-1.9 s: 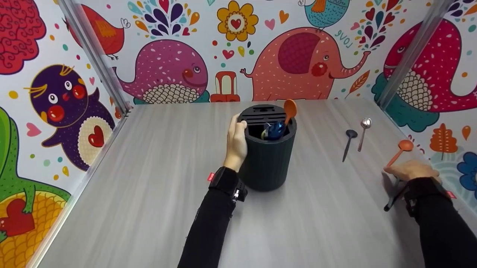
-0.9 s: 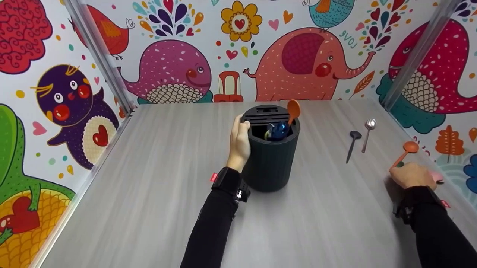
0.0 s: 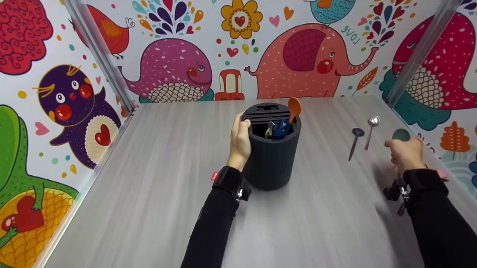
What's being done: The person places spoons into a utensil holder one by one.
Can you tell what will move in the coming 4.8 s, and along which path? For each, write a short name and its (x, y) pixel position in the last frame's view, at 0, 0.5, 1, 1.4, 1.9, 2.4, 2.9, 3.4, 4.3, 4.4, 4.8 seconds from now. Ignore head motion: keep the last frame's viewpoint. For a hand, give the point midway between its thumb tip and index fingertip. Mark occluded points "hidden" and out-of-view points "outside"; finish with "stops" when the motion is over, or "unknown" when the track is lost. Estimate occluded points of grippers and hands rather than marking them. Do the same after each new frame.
teal spoon: (392, 161) (377, 140) (353, 115) (337, 102) (321, 92) (306, 88) (282, 99) (271, 107) (264, 129) stops

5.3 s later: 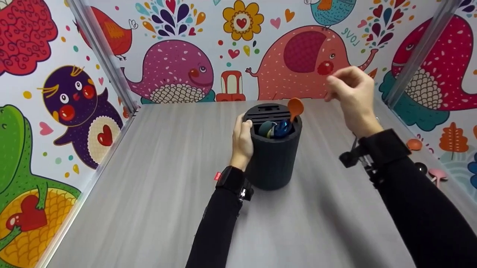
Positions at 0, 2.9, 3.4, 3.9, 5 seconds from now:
glossy black spoon: (421, 170) hidden hidden hidden (363, 125)

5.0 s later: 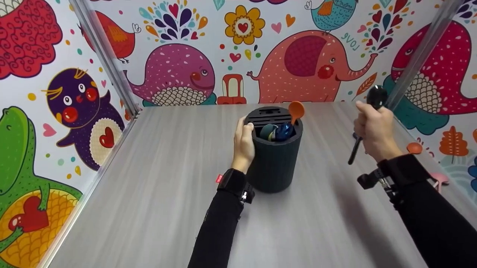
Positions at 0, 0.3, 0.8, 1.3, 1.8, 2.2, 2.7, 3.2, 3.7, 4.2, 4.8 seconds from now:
glossy black spoon: (363, 128) (354, 116) (338, 101) (321, 84) (300, 80) (280, 94) (274, 105) (273, 110) (271, 115) (262, 128) (262, 128)
right hand: (363, 113) (353, 103) (337, 90) (321, 71) (298, 67) (275, 80) (265, 89) (261, 93) (257, 91) (258, 89) (267, 89)

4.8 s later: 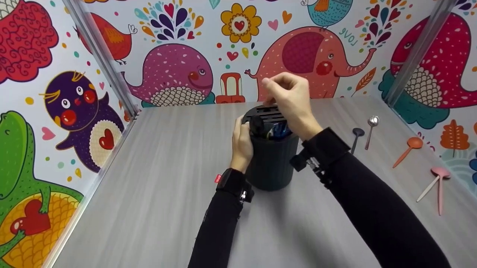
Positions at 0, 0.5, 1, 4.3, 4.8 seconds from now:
right hand: (264, 87) (299, 85) (345, 94) unknown

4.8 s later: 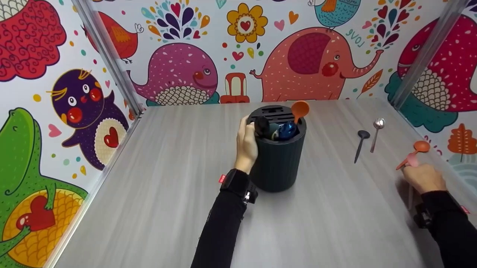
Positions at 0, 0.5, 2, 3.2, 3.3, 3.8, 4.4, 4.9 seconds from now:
pink spoon: hidden (401, 173) (350, 120) (311, 92) (308, 93) (300, 102) (295, 115) (287, 122)

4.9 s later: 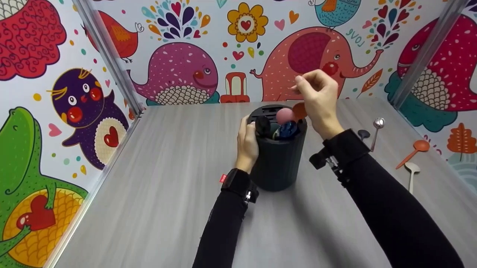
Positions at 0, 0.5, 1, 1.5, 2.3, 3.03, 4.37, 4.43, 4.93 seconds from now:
cream spoon: (411, 185) (411, 185) (411, 185) (411, 185) (411, 185) (411, 185) (433, 181) (434, 181) (427, 174)
right hand: (297, 84) (318, 84) (331, 89) (351, 106) (380, 125) (411, 148) unknown

